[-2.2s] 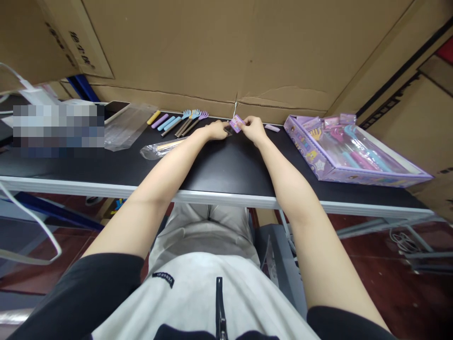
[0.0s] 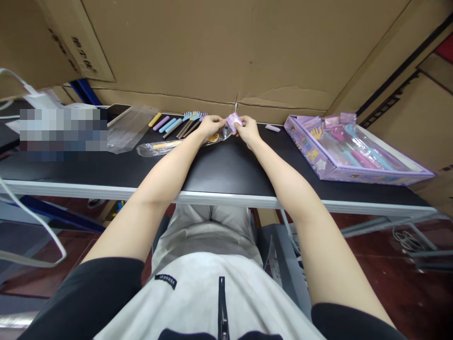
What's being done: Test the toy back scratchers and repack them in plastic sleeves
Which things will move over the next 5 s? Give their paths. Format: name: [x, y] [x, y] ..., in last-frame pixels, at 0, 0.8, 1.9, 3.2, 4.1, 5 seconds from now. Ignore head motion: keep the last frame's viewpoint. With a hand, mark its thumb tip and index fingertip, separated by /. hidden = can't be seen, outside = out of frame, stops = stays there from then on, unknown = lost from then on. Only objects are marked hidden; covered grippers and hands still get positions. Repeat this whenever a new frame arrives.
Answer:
small purple header card: [234, 122] [231, 127] [233, 124] [231, 128] [234, 129] [220, 88]
yellow back scratcher in clear sleeve: [181, 144] [180, 143] [183, 142] [185, 141] [190, 140] [208, 118]
left hand: [227, 122]/[224, 125] [229, 125]/[225, 127] [232, 142]/[230, 130] [230, 139]/[231, 124] [230, 140]/[225, 131] [216, 109]/[209, 108]
right hand: [232, 123]/[232, 122] [231, 126]/[233, 127] [237, 119]/[239, 124] [231, 127]/[237, 127] [231, 118]/[236, 126] [229, 112]/[235, 109]

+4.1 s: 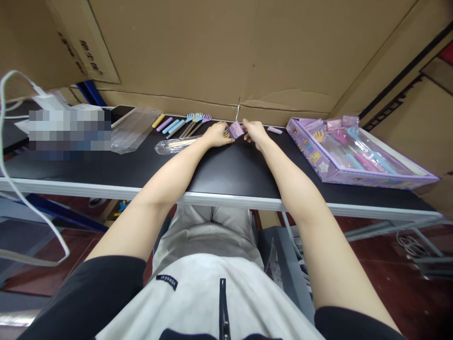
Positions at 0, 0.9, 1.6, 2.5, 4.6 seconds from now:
small purple header card: [236, 130] [223, 90] [169, 87] [171, 90] [317, 123]
yellow back scratcher in clear sleeve: [193, 141] [211, 120] [202, 116] [206, 111] [336, 151]
left hand: [232, 142]/[228, 132] [219, 111]/[212, 110] [192, 101]/[191, 98] [191, 99]/[192, 95] unknown
right hand: [233, 120]/[239, 128] [231, 114]/[237, 111] [214, 140]/[223, 138] [224, 120]/[226, 112] [331, 148]/[335, 145]

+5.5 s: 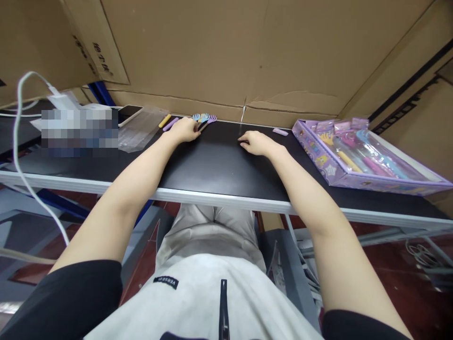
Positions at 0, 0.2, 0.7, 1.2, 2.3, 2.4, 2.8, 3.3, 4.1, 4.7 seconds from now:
purple scratcher claw with telescopic metal rod: [205, 126] [205, 126] [224, 132] [240, 137] [244, 136] [244, 136] [242, 135] [244, 132] [250, 129] [251, 129]
purple scratcher handle: [171, 124] [171, 124] [171, 124] hidden [174, 116] [176, 113] [202, 120] [202, 119] [208, 118] [209, 116]
left hand: [197, 135]/[196, 136] [198, 139]/[197, 137] [212, 140]/[209, 140] [204, 124]/[199, 127] [172, 113]/[167, 116] [176, 106]/[171, 112] [191, 114]/[191, 116] [192, 117]/[192, 118] [199, 113]/[198, 117] [204, 110]/[202, 114]
right hand: [243, 144]/[236, 141] [240, 143]/[234, 140] [237, 142]/[229, 130] [238, 139]/[234, 141] [241, 138]/[237, 139] [242, 137]/[238, 138] [236, 137]/[239, 139] [235, 132]/[240, 137] [242, 130]/[244, 134] [241, 132]/[246, 137]

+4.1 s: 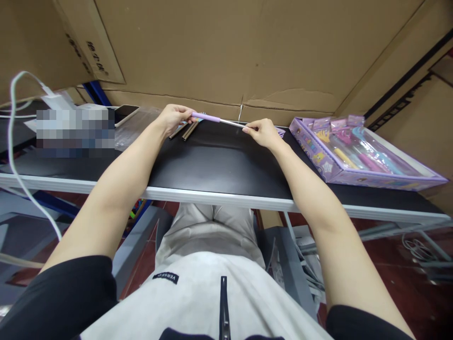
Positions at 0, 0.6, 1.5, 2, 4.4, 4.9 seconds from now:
purple scratcher handle: [205, 117] [206, 115] [223, 121] [228, 127] [238, 143] [238, 143]
left hand: [196, 111]/[195, 115] [201, 109]/[199, 113] [215, 116]/[213, 117] [227, 126]/[223, 127] unknown
right hand: [239, 128]/[242, 132] [239, 130]/[244, 135] [243, 125]/[245, 132] [244, 129]/[243, 134] [246, 139]/[244, 138] [246, 139]/[244, 137]

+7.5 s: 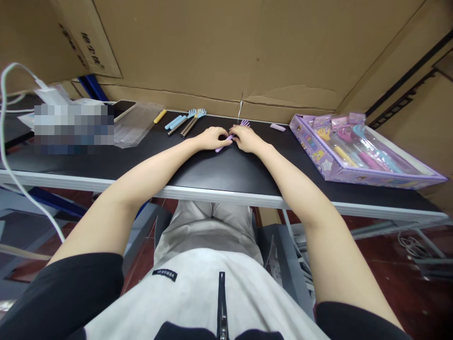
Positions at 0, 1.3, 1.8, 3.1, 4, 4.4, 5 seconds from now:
purple scratcher claw with telescopic metal rod: [240, 128] [245, 113] [241, 106] [251, 101] [251, 101] [251, 105] [229, 110]
purple scratcher handle: [224, 144] [208, 120] [187, 109] [178, 107] [180, 105] [179, 105] [219, 137]
left hand: [229, 142]/[229, 141] [213, 121]/[214, 124] [195, 108]/[194, 112] [190, 104]/[186, 111] [193, 105]/[191, 109] [193, 106]/[192, 110] [227, 121]/[225, 130]
right hand: [234, 138]/[225, 137] [248, 103]/[252, 111] [266, 89]/[269, 106] [293, 78]/[287, 102] [293, 86]/[289, 102] [290, 100]/[287, 107] [222, 120]/[222, 114]

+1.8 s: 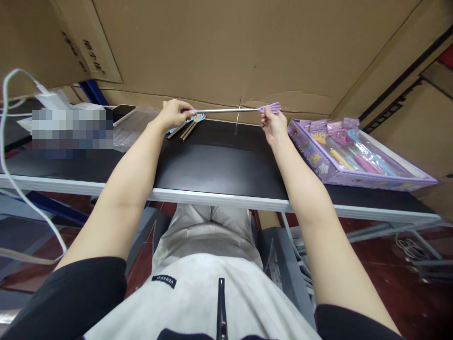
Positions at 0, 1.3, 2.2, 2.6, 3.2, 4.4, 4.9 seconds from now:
purple scratcher claw with telescopic metal rod: [239, 110] [249, 106] [248, 106] [249, 109] [228, 115] [225, 127] [226, 125]
purple scratcher handle: [186, 113] [177, 111] [180, 110] [179, 110] [218, 141] [227, 142] [227, 141]
left hand: [194, 112]/[193, 116] [189, 109]/[185, 115] [192, 109]/[191, 114] [192, 110]/[191, 114] [226, 126]/[224, 134] [224, 143]/[231, 142] [218, 140]/[220, 134]
right hand: [263, 94]/[267, 110] [288, 84]/[283, 107] [289, 92]/[286, 107] [287, 105]/[284, 112] [221, 124]/[220, 118] [227, 137]/[222, 137] [239, 140]/[239, 132]

